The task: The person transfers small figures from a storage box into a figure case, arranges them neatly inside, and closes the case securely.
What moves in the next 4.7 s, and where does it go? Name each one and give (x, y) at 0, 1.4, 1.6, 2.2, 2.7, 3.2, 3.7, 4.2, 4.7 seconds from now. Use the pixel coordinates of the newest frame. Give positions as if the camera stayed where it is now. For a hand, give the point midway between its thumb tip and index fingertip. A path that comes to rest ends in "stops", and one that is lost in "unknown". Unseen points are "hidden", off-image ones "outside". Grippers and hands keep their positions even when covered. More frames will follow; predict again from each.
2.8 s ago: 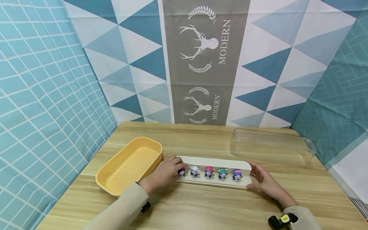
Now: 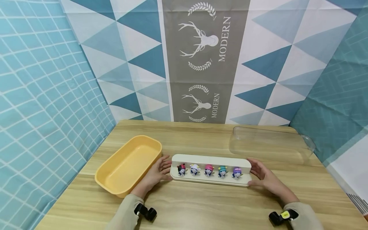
clear plastic case lid: (271, 144) (271, 144) (271, 144) (272, 145) (272, 143) (273, 138) (269, 136) (252, 136) (238, 140)
right hand: (246, 172) (260, 139) (259, 139) (258, 139) (258, 139) (260, 132) (251, 130) (235, 130) (221, 134)

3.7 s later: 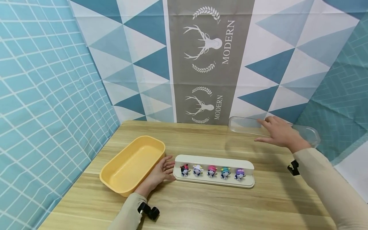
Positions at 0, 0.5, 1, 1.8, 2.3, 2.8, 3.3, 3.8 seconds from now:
clear plastic case lid: (272, 137) (255, 137) (241, 141) (223, 151) (216, 158) (216, 161) (216, 162) (215, 164)
right hand: (255, 131) (238, 131) (224, 134) (205, 145) (199, 150) (198, 154) (198, 155) (197, 158)

